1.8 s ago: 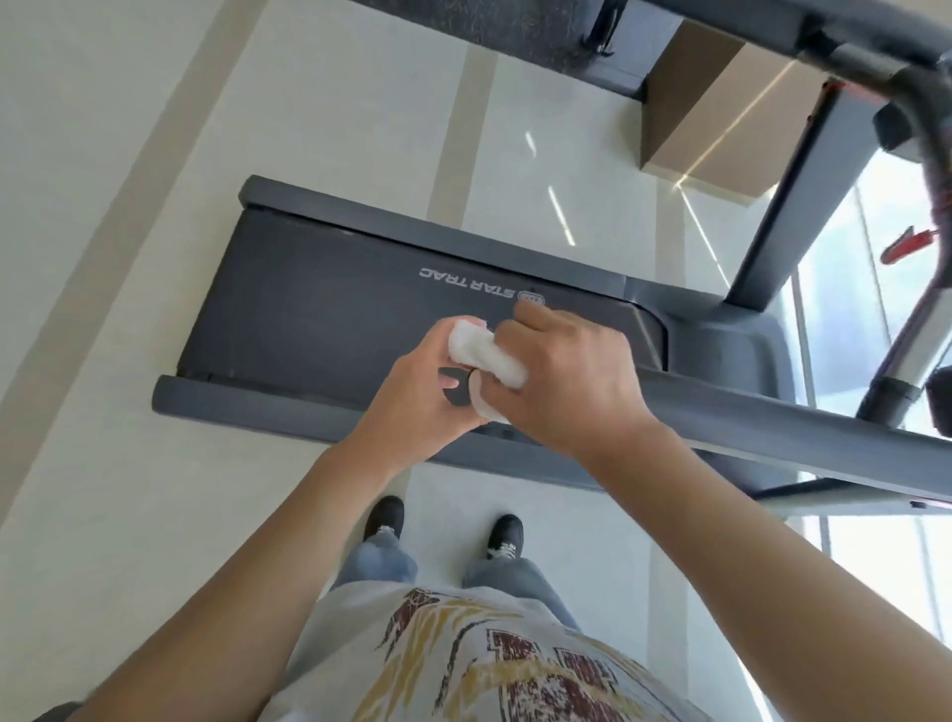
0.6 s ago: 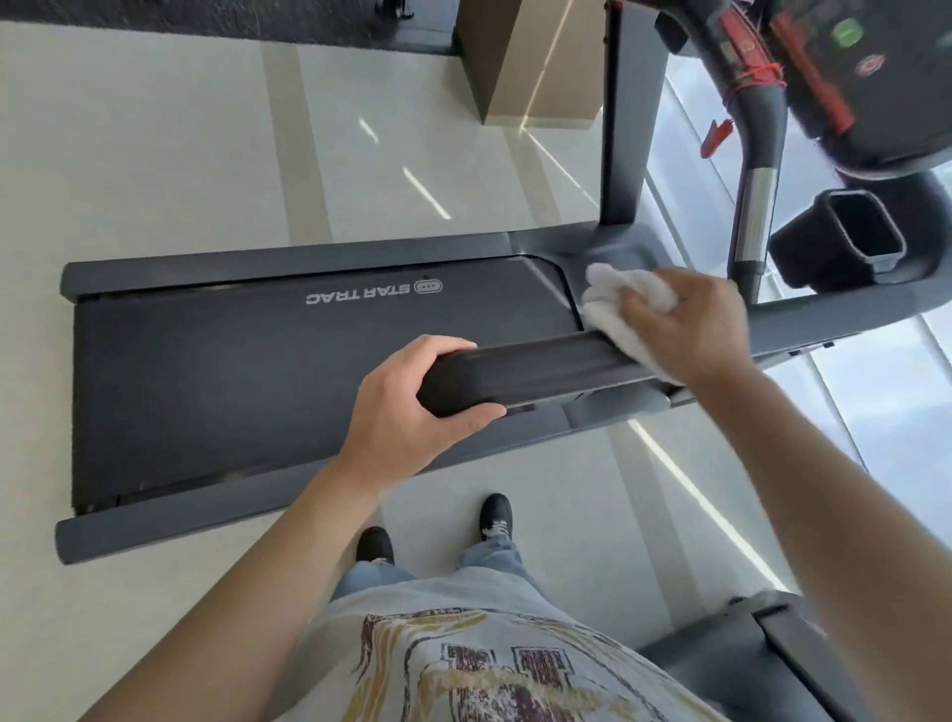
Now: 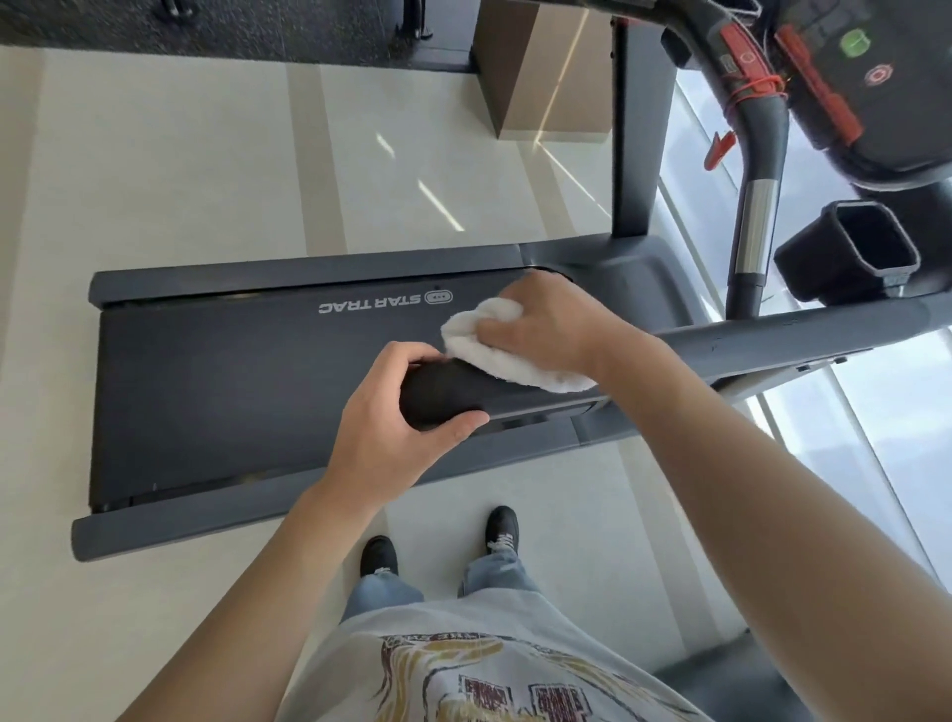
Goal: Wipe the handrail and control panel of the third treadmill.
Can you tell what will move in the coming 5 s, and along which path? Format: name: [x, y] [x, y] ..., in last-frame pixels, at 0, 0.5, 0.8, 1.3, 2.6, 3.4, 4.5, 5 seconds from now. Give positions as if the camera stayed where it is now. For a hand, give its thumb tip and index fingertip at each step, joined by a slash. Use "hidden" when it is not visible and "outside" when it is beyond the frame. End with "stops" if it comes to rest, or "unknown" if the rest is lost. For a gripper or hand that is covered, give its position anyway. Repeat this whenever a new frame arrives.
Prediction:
white cleaning cloth: [491, 342] [516, 339] [492, 341] [652, 309] [824, 304] [868, 298] [888, 296] [709, 346]
left hand: [482, 415]/[444, 366] [444, 351]/[460, 358] [444, 354]/[444, 366] [571, 326]/[539, 360] [735, 330]/[715, 336] [705, 316]/[685, 346] [724, 325]/[707, 358] [653, 359]/[668, 342]
right hand: [478, 324]/[508, 340] [500, 330]/[515, 353] [489, 330]/[519, 342] [654, 298]/[680, 330] [837, 304]/[840, 330] [878, 301]/[891, 319] [904, 300]/[894, 311] [715, 354]/[727, 349]

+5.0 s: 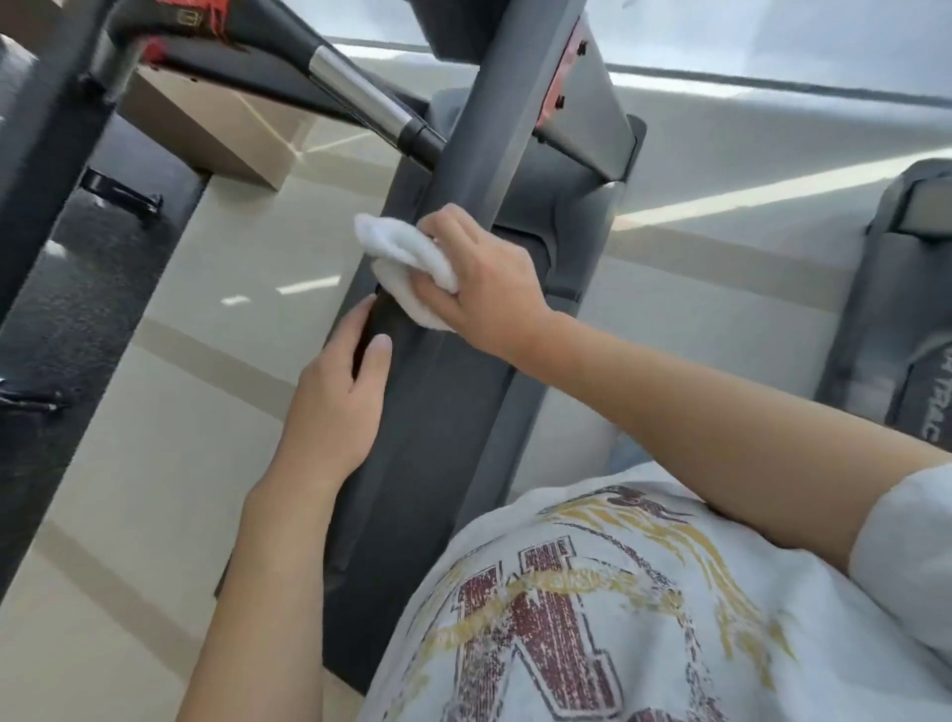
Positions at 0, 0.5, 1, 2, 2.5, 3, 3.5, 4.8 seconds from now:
white cleaning cloth: [408, 262] [395, 377] [473, 196] [533, 42] outside outside outside outside
left hand: [380, 335]/[385, 297] [355, 364]/[375, 333] [395, 316]/[395, 290] [498, 45]/[506, 41] [504, 32]/[500, 23] [504, 36]/[490, 31] [498, 29]/[484, 24] [458, 40]/[482, 68]
right hand: [415, 264]/[427, 239] [398, 368]/[406, 362] [489, 191]/[494, 209] [532, 38]/[545, 51] outside outside outside outside

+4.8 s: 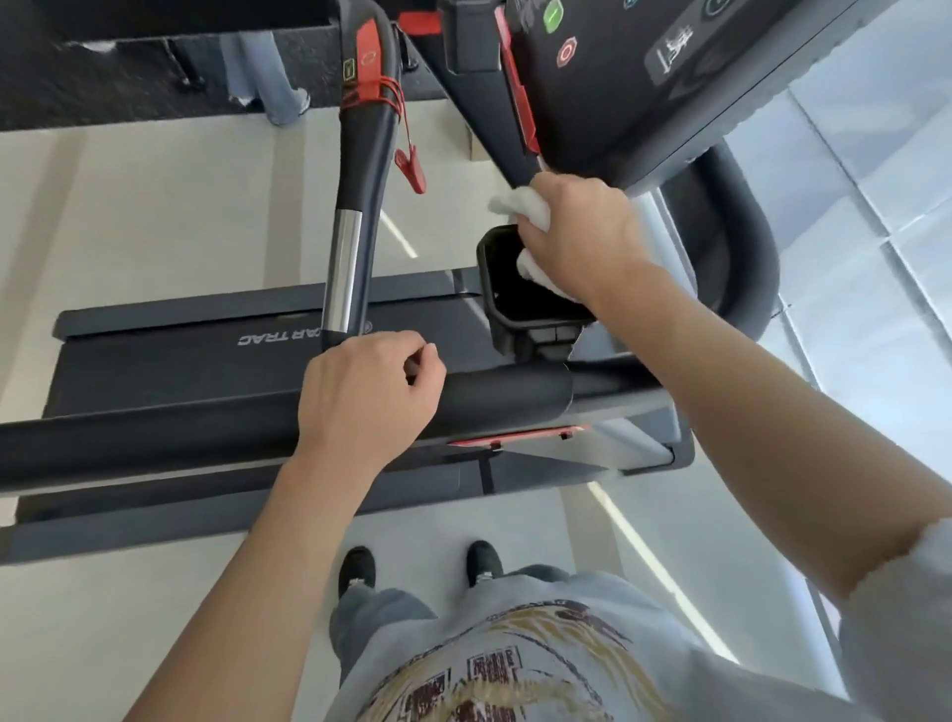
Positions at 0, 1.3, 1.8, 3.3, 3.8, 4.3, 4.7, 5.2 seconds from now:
white cleaning cloth: [525, 223] [497, 281] [567, 238] [312, 353] [302, 311] [344, 99] [314, 292] [343, 100]
left hand: [423, 344]/[419, 380] [431, 349]/[421, 385] [430, 348]/[423, 383] [253, 369]/[270, 381] [281, 271]/[305, 254] [322, 288]/[332, 228] [286, 264]/[310, 237] [325, 296]/[331, 229]
right hand: [538, 211]/[538, 213] [487, 275]/[521, 298] [559, 231]/[592, 242] [315, 355]/[345, 364] [287, 318]/[320, 286] [333, 85]/[363, 79] [308, 293]/[330, 280] [338, 85]/[360, 86]

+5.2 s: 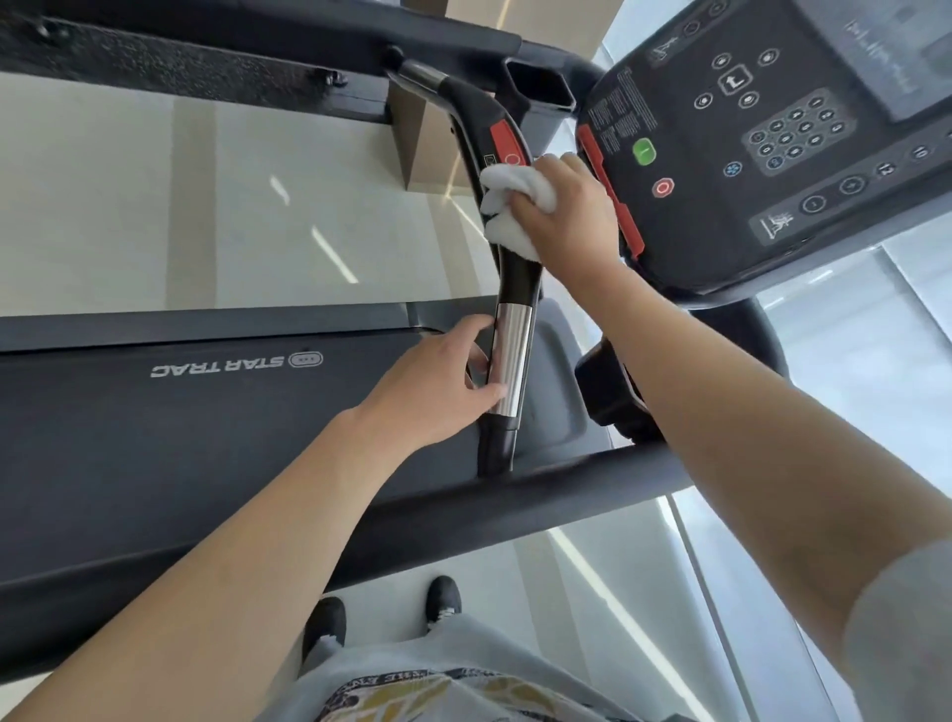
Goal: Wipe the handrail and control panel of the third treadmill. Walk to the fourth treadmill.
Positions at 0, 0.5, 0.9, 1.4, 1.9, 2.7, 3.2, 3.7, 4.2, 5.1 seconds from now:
white cleaning cloth: [513, 202] [484, 395] [480, 430] [512, 203] [520, 225] [530, 252] [474, 384] [446, 445] [338, 508] outside
left hand: [505, 384]/[498, 318] [449, 376]/[483, 344] [467, 336]/[489, 333] [522, 286]/[502, 240] [523, 286]/[511, 247] [509, 299]/[510, 284] [465, 430]/[461, 423] [392, 509]/[396, 493] [133, 672]/[117, 587] unknown
right hand: [519, 192]/[529, 192] [475, 408]/[500, 390] [482, 424]/[494, 407] [512, 186]/[520, 189] [523, 222]/[532, 226] [530, 252]/[553, 267] [473, 388]/[497, 384] [449, 451]/[456, 450] [352, 514]/[379, 522] outside

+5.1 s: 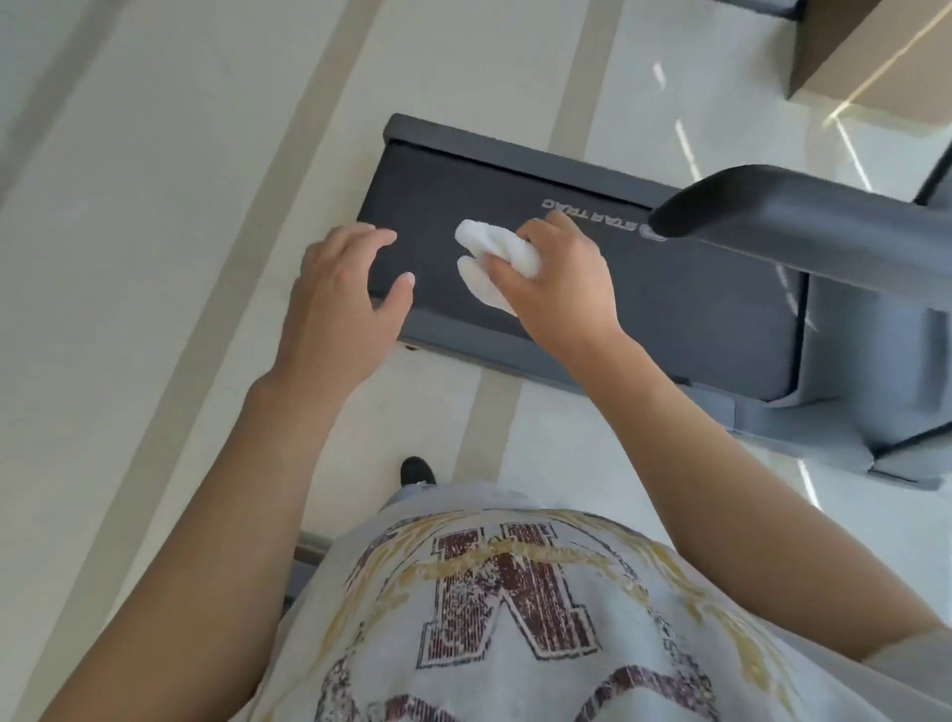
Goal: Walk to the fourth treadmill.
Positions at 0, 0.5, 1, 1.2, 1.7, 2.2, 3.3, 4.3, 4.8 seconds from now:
white cleaning cloth: [494, 259] [240, 277] [149, 218] [128, 133] [85, 29] outside outside outside outside
left hand: [402, 277]/[389, 239] [192, 330]/[180, 296] [80, 268]/[63, 247] [55, 178]/[36, 156] outside outside outside outside outside
right hand: [494, 252]/[522, 275] [230, 274]/[268, 275] [136, 219]/[177, 218] [133, 132]/[152, 126] [90, 23]/[118, 31] outside outside outside outside

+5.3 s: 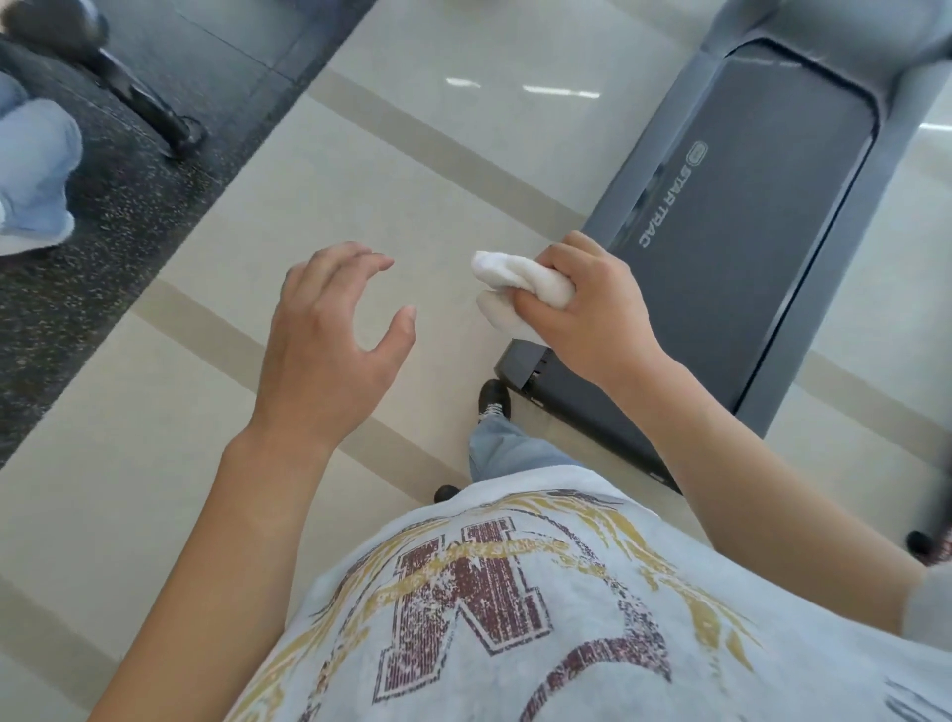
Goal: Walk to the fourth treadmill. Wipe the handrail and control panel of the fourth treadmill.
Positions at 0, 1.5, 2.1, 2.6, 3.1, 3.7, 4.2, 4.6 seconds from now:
white cleaning cloth: [518, 284] outside outside outside outside outside outside outside
left hand: [403, 306]/[385, 267] outside outside outside outside outside outside outside
right hand: [517, 286]/[534, 292] outside outside outside outside outside outside outside

